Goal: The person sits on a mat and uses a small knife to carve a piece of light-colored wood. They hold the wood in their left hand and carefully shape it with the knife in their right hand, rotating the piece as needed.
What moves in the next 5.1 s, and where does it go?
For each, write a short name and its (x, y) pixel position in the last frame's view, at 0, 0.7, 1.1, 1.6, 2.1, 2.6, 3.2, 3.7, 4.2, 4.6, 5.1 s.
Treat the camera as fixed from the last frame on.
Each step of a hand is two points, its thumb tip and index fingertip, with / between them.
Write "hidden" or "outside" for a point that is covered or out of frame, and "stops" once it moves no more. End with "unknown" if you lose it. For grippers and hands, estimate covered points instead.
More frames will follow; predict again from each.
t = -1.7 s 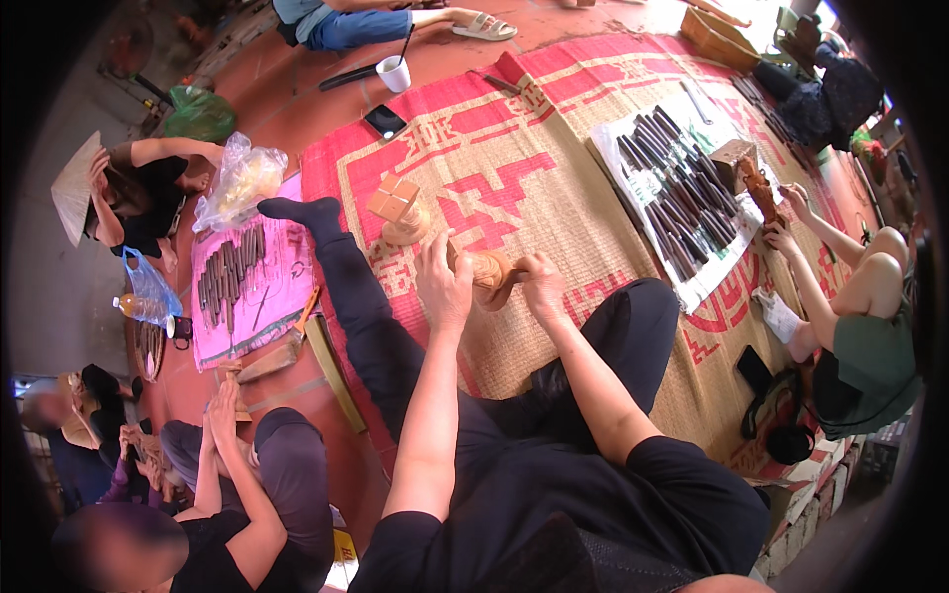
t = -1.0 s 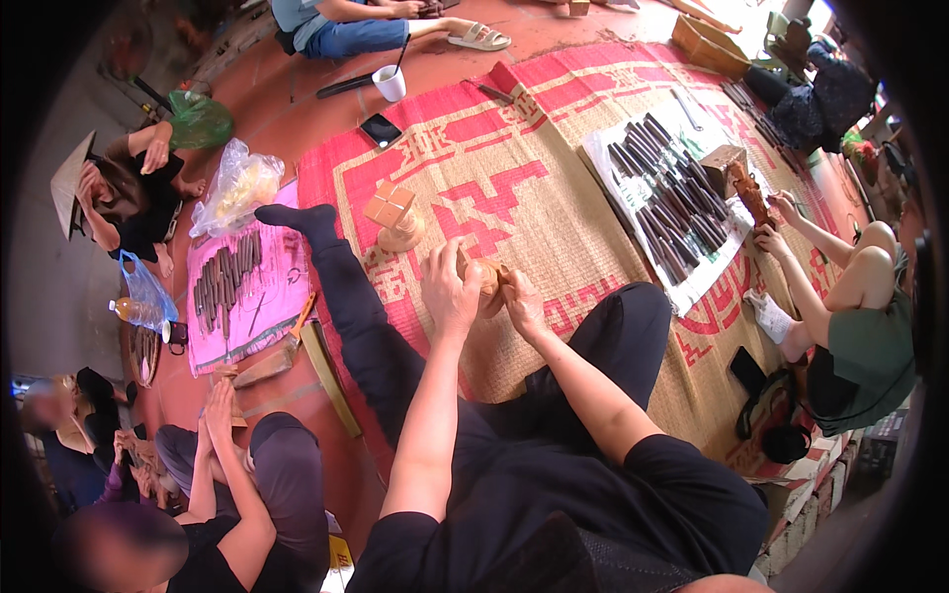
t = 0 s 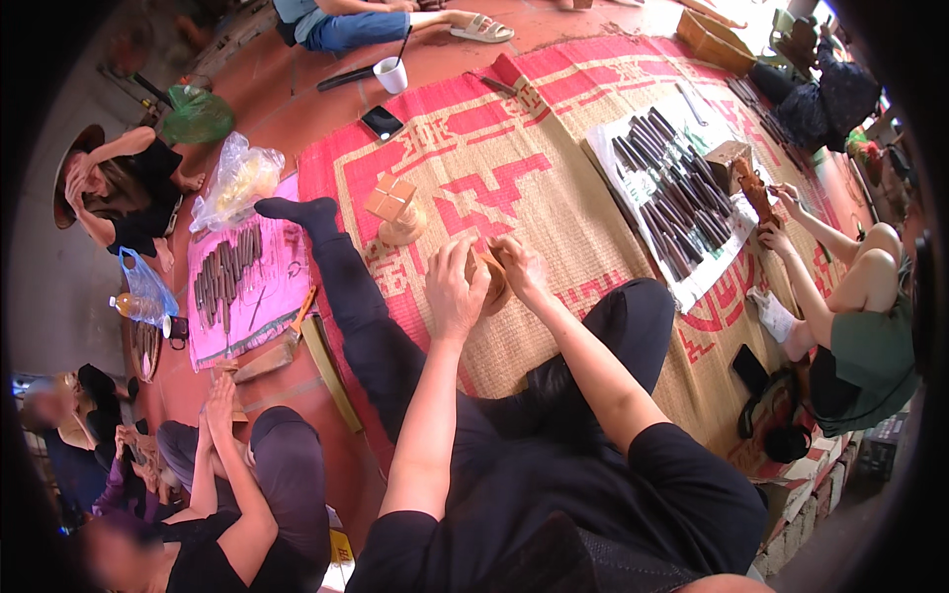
small flat carving knife: (495, 251) hidden hidden (503, 254) (494, 255) (498, 260) (503, 266) (505, 253) (482, 263) (475, 266) (466, 270)
left hand: (480, 266)/(471, 240) (511, 275)/(509, 248) (509, 284)/(511, 256) (499, 291)/(499, 265) (487, 294)/(485, 269) (489, 287)/(488, 264) (477, 286)/(475, 263) (477, 279)/(473, 257) (474, 270)/(468, 248) (463, 268)/(458, 247) (460, 264)/(454, 245)
right hand: (496, 256)/(491, 246) (501, 265)/(501, 258) (507, 268)/(500, 259) (504, 261)/(500, 254) (499, 264)/(494, 260) (489, 274)/(485, 260) (503, 273)/(501, 261) (507, 267)/(502, 255) (490, 275)/(488, 256) (479, 288)/(480, 267) (482, 296)/(482, 267)

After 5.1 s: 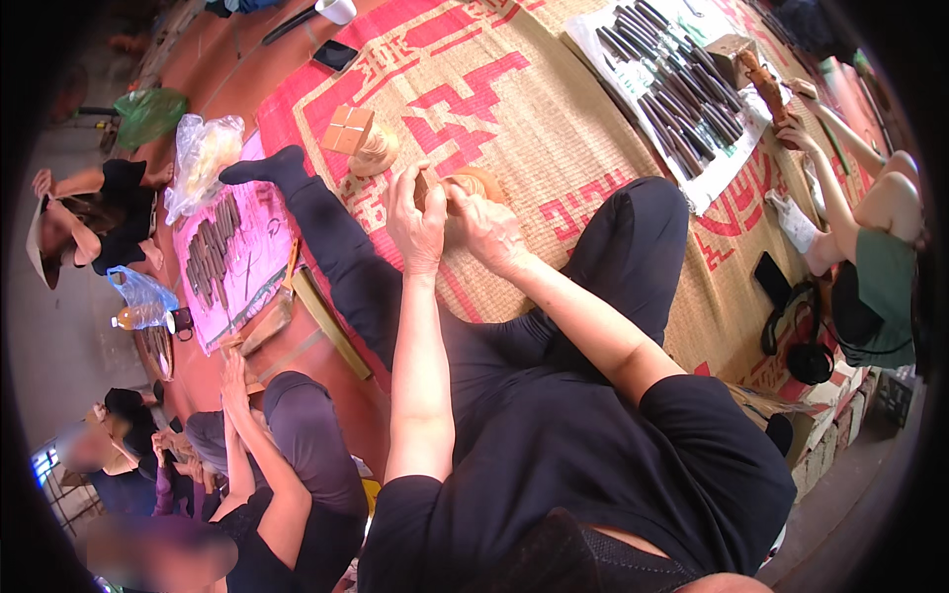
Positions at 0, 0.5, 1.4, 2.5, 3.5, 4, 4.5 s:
light wooden carved figurine with round base: (457, 190) (455, 197) (457, 198) (463, 211) (475, 197) (475, 198) (462, 205)
small flat carving knife: (448, 188) (477, 184) (475, 177) (483, 176) (497, 153) hidden hidden
left hand: (435, 185)/(424, 165) (433, 189)/(423, 168) (441, 195)/(429, 171) (463, 206)/(454, 180) (488, 204)/(478, 176) (487, 202)/(475, 175) (469, 200)/(457, 175)
right hand: (470, 213)/(464, 182) (480, 211)/(479, 178) (487, 187)/(469, 168) (492, 180)/(472, 168) (517, 169)/(499, 162) (498, 186)/(488, 178) (493, 191)/(478, 173)

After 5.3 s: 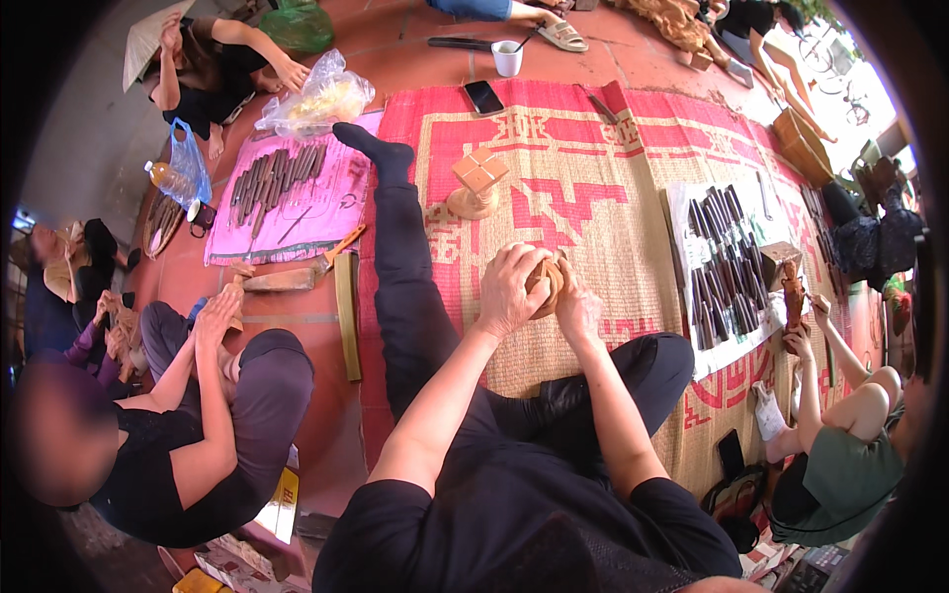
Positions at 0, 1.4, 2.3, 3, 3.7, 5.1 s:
left hand: (545, 278)/(545, 254) (543, 262)/(538, 238) (547, 259)/(543, 235) (546, 260)/(541, 236) (541, 264)/(538, 239) (542, 269)/(543, 243)
right hand: (560, 292)/(561, 262) (540, 303)/(549, 272) (548, 307)/(564, 273) (564, 295)/(561, 266) (557, 288)/(550, 263) (556, 273)/(549, 254)

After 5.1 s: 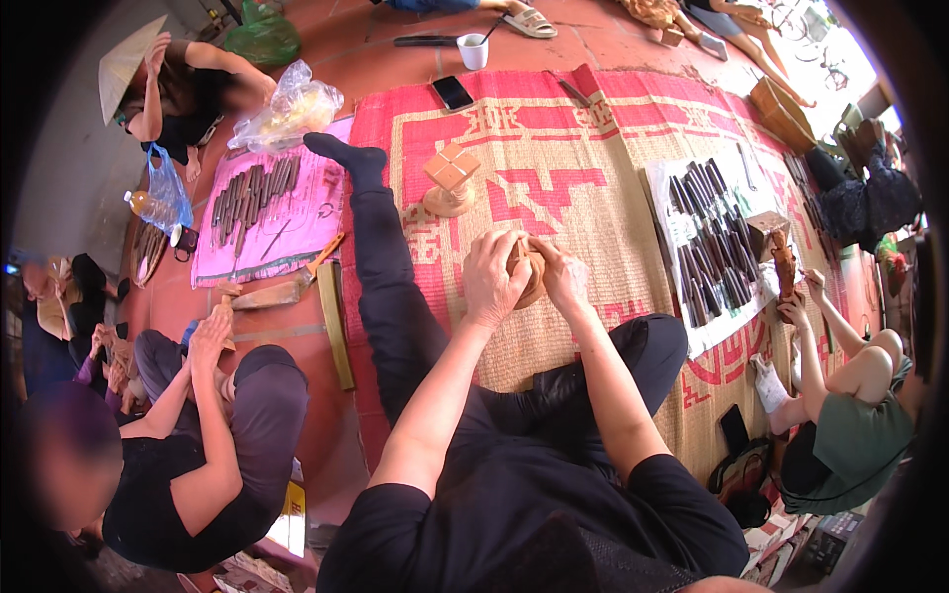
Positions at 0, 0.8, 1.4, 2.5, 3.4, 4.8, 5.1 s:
light wooden carved figurine with round base: (523, 271) (536, 275) (545, 283) (543, 272) (534, 264) (486, 253) (502, 252)
small flat carving knife: (534, 246) hidden hidden (563, 260) (557, 261) (547, 270) (550, 271)
left hand: (522, 261)/(520, 235) (543, 276)/(544, 249) (552, 294)/(559, 265) (555, 281)/(541, 242) (545, 280)/(547, 225) (484, 246)/(445, 208) (510, 238)/(475, 192)
right hand: (539, 263)/(530, 245) (544, 265)/(538, 253) (550, 275)/(543, 263) (572, 270)/(564, 253) (557, 265)/(557, 264) (546, 271)/(541, 266) (549, 269)/(546, 266)

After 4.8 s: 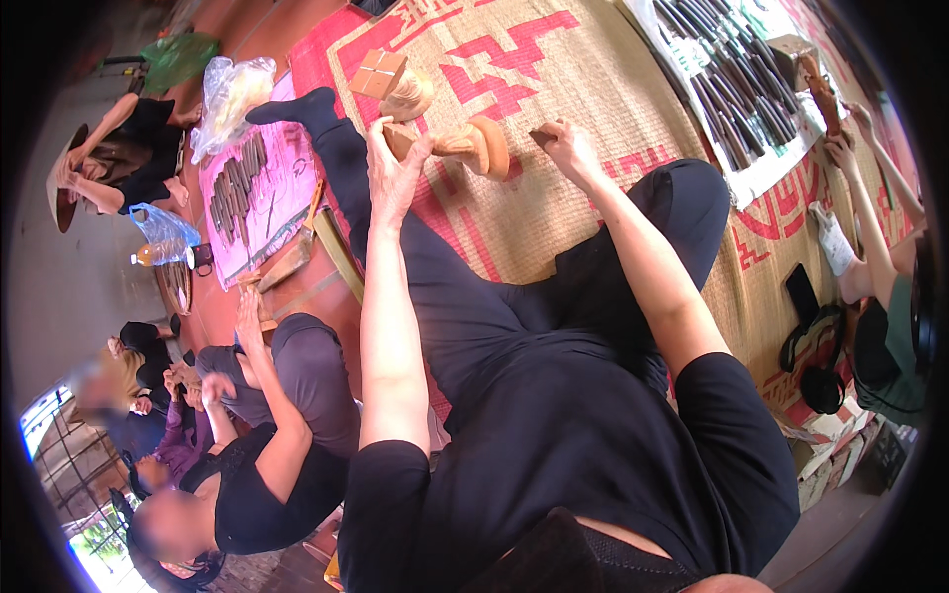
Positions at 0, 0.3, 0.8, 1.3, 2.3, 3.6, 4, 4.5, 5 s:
light wooden carved figurine with round base: (451, 145) (467, 137) (446, 140) (453, 143) (430, 147) (435, 146) (435, 141) (447, 134) (437, 133)
small flat carving knife: (541, 136) (546, 136) (456, 140) (491, 141) (447, 142) (577, 145) (545, 129) (526, 129) (533, 137)
left hand: (439, 140)/(392, 117) (468, 119)/(412, 89) (450, 126)/(415, 104) (442, 131)/(409, 107) (432, 133)/(404, 112) (393, 147)/(377, 134) (384, 139)/(371, 129) (410, 124)/(390, 114) (393, 115)/(380, 110)
right hand: (539, 137)/(533, 133) (542, 135)/(540, 132) (476, 144)/(474, 134) (491, 150)/(493, 143) (460, 156)/(455, 145) (571, 152)/(563, 148) (545, 141)/(544, 137) (537, 141)/(530, 134) (544, 136)/(533, 146)

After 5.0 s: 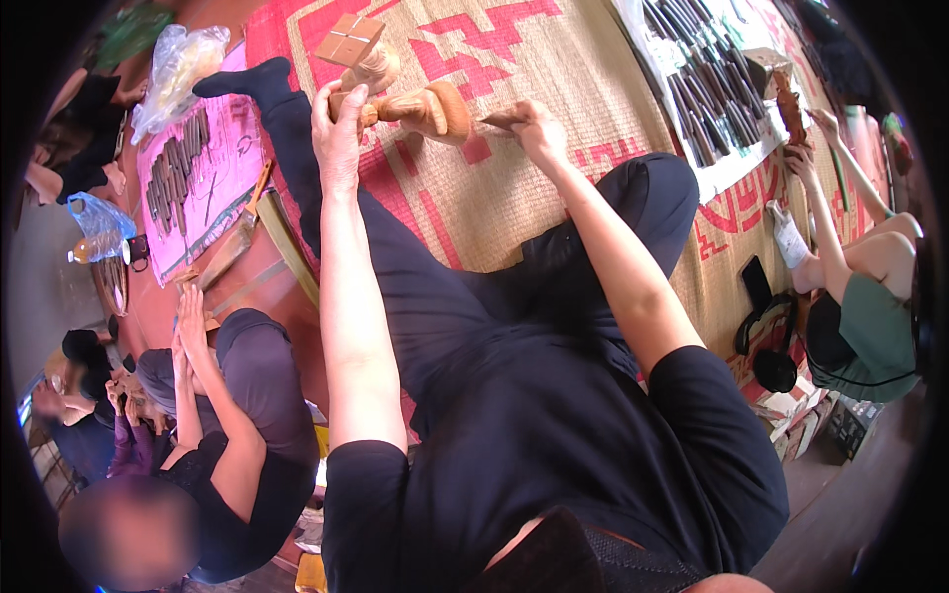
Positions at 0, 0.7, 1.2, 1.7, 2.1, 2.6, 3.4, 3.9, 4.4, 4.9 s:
light wooden carved figurine with round base: (403, 110) (402, 112) (437, 115) (450, 129) (441, 139) (429, 153) (433, 148) (436, 151) (443, 145) (447, 149)
small flat carving knife: (500, 120) (529, 212) (522, 107) (528, 87) (526, 116) (477, 120) (458, 122) (426, 140) (461, 122) (458, 123)
left hand: (359, 87)/(342, 83) (363, 92)/(346, 88) (429, 98)/(387, 70) (464, 128)/(427, 84) (460, 155)/(401, 98) (437, 185)/(382, 137) (434, 178)/(388, 128) (442, 178)/(405, 123) (446, 169)/(412, 114) (449, 175)/(420, 118)
right hand: (512, 120)/(499, 130) (537, 188)/(530, 182) (529, 119)/(530, 116) (534, 105)/(537, 101) (532, 124)/(531, 116) (485, 140)/(480, 127) (469, 145)/(457, 122) (440, 165)/(428, 141) (477, 137)/(462, 125) (478, 140)/(465, 125)

